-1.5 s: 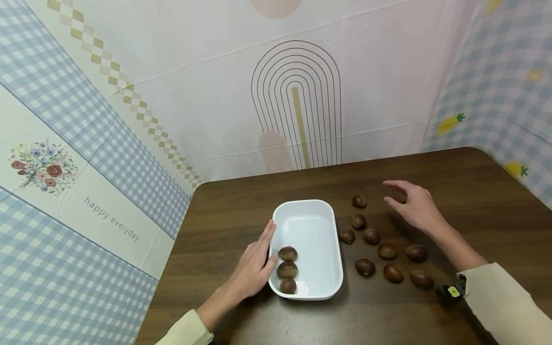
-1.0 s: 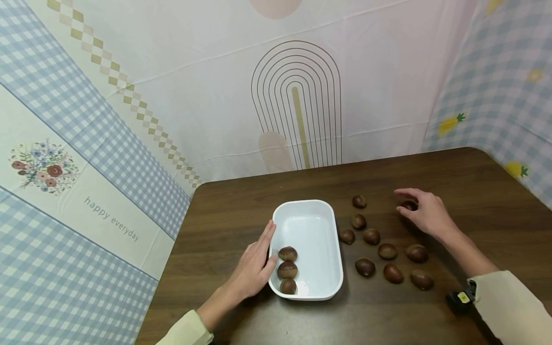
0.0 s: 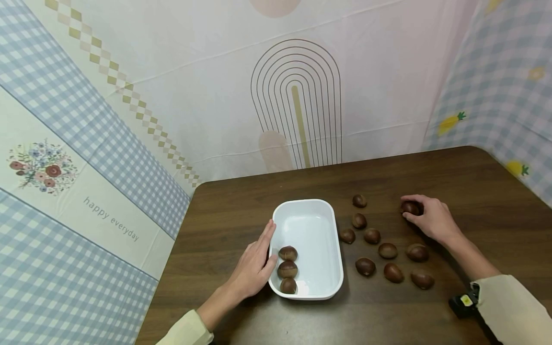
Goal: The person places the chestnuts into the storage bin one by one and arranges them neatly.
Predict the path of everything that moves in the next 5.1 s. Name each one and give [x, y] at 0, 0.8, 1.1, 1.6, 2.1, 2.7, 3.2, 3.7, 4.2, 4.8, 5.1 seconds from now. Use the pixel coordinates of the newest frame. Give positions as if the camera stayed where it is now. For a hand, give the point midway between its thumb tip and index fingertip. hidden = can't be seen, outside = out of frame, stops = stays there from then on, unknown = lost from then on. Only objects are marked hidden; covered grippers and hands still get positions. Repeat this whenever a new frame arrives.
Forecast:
brown chestnut: [410, 207] [409, 204] [406, 203] [400, 199] [380, 194] [348, 196] [325, 204] [309, 211] [299, 218] [291, 230] [289, 233]
right hand: [404, 206] [403, 204] [400, 202] [393, 198] [375, 194] [344, 196] [322, 204] [305, 211] [295, 218] [286, 230] [284, 234]

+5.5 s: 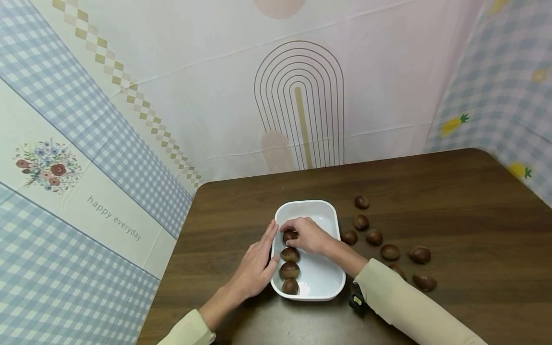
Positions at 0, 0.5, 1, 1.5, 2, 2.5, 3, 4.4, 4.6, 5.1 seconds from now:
brown chestnut: [362, 202] [362, 202] [362, 202] [362, 202] [362, 202] [362, 202] [362, 201] [360, 200] [357, 198] [346, 193]
right hand: [285, 236] [285, 230] [290, 215] [305, 202] [332, 193] [356, 191] [358, 196] [358, 199] [355, 196] [345, 192]

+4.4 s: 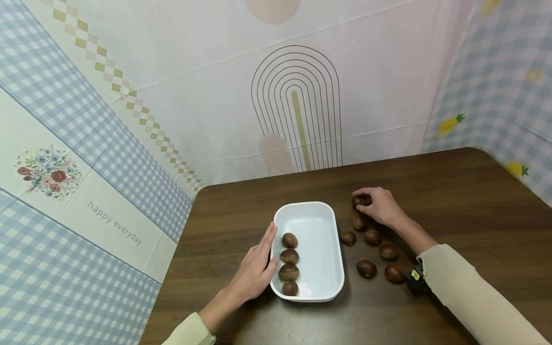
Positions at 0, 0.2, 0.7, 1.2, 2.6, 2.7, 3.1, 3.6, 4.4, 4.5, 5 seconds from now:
brown chestnut: [358, 201] [355, 199] [343, 194] [333, 195] [298, 215] [296, 216] [294, 220] [293, 223] [291, 228] stops
right hand: [356, 200] [354, 198] [343, 193] [332, 195] [296, 215] [295, 217] [292, 220] [292, 224] stops

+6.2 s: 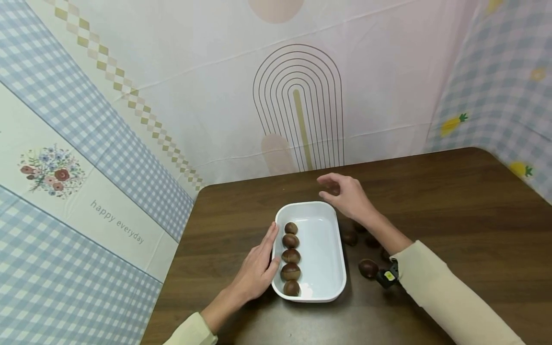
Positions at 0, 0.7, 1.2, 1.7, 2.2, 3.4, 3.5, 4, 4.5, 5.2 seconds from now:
brown chestnut: [361, 227] [361, 227] [361, 227] [360, 222] [361, 221] [340, 215] [337, 218] [321, 233] [311, 249] [308, 271]
right hand: [321, 188] [356, 203] [358, 216] [359, 220] [358, 220] [339, 215] [335, 218] [318, 234] [310, 249] [306, 272]

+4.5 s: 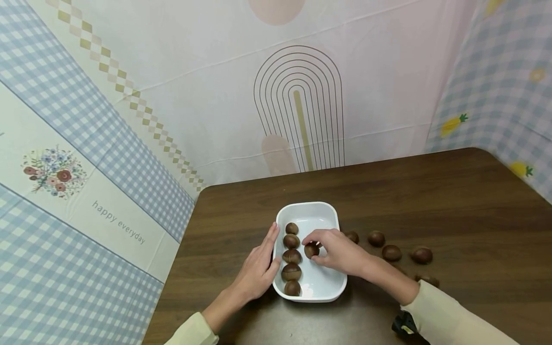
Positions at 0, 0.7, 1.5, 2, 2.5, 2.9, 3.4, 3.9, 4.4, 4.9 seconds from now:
brown chestnut: [311, 250] [308, 272] [307, 284] stops
right hand: [310, 250] [306, 273] [307, 280] [306, 260] [324, 227] [342, 218] [350, 228] [351, 233] stops

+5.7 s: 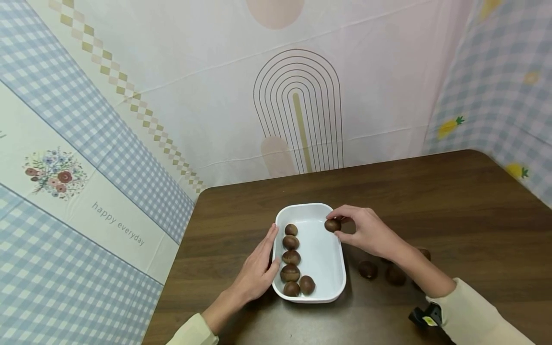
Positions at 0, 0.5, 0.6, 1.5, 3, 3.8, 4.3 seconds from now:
brown chestnut: [333, 225] [310, 240] [308, 242] [306, 261] [306, 271] stops
right hand: [333, 227] [310, 241] [309, 244] [306, 262] [301, 257] [342, 225] [365, 231]

